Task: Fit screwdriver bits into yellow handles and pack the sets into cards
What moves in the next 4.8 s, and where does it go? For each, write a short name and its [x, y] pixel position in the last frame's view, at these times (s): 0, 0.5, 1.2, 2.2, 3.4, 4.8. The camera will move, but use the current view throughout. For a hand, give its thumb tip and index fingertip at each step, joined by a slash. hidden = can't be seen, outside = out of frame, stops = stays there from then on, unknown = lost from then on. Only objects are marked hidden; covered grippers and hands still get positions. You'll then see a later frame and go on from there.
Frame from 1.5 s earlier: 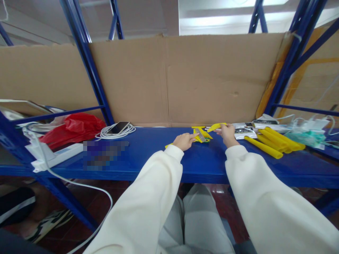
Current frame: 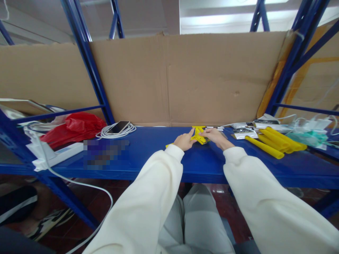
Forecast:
left hand: [195, 140]/[194, 128] [195, 140]/[194, 128] [196, 139]/[199, 135] [198, 141]/[201, 137] [198, 143]/[201, 139] [194, 137]/[196, 132]
right hand: [196, 134]/[201, 136] [196, 134]/[203, 132] [214, 129]/[211, 127] [220, 134]/[217, 132] [198, 134]/[200, 136] [196, 133]/[199, 133]

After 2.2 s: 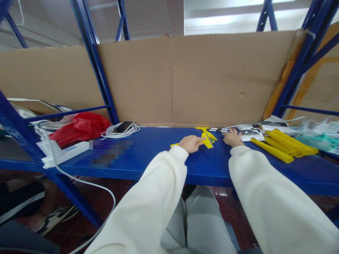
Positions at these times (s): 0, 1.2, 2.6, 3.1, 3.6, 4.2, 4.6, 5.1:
yellow plastic cover plate: [207, 140] [206, 142] [203, 136] [203, 138] [202, 137] [202, 134] stops
left hand: [202, 143]/[205, 139] [201, 144]/[205, 140] [198, 138]/[200, 134] [198, 141]/[198, 133] [195, 140]/[198, 132] stops
right hand: [224, 135]/[221, 133] [201, 135]/[203, 137] [200, 134]/[203, 134] [198, 138]/[199, 139] [198, 136]/[200, 138] [213, 127]/[211, 129] [228, 135]/[227, 133] [225, 136]/[223, 136]

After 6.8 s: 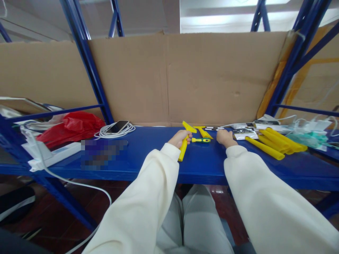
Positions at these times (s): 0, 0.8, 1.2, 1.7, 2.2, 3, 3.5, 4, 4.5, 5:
yellow plastic cover plate: [189, 128] [191, 130] [191, 131] [192, 131] [192, 130] [182, 131] stops
green and yellow screwdriver: [202, 140] [202, 140] [202, 140] [202, 140] [202, 140] [202, 134] [206, 127] stops
right hand: [217, 136]/[216, 134] [213, 133]/[210, 134] [197, 133]/[198, 134] [197, 133]/[198, 133] [197, 132]/[197, 129] [200, 136]/[202, 134] [206, 119]/[211, 124] [206, 119]/[210, 124] [205, 119]/[212, 128] [208, 118]/[210, 123]

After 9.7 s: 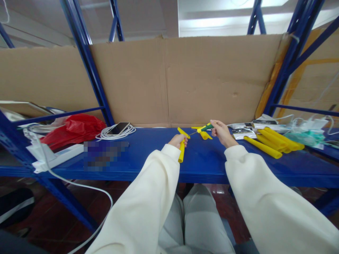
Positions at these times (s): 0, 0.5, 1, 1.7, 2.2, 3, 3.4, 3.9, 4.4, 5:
green and yellow screwdriver: [204, 128] [204, 127] [204, 127] [204, 127] [204, 128] [204, 127] [204, 127] [206, 127] [200, 134] [200, 140]
right hand: [209, 119]/[211, 123] [208, 120]/[212, 125] [209, 119]/[210, 123] [209, 119]/[210, 124] [208, 119]/[212, 126] [207, 120]/[211, 126] [207, 119]/[212, 126] [209, 120]/[213, 124] [200, 136]/[206, 133] [212, 132]/[211, 133]

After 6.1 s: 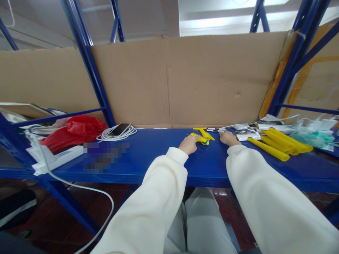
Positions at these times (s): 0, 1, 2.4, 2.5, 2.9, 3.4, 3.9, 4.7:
yellow plastic cover plate: [199, 138] [198, 137] [198, 136] [199, 136] [196, 130] [198, 130] [198, 127] [197, 130]
left hand: [194, 147]/[202, 141] [191, 143]/[198, 136] [192, 141]/[199, 136] [192, 141]/[199, 136] [191, 137]/[197, 130] [190, 140]/[200, 132] [191, 138]/[198, 127] [200, 139]/[196, 127]
right hand: [221, 135]/[218, 133] [215, 137]/[215, 138] [200, 138]/[201, 138] [199, 137]/[201, 136] [200, 134]/[201, 132] [202, 131]/[202, 132] [217, 128]/[215, 130] unknown

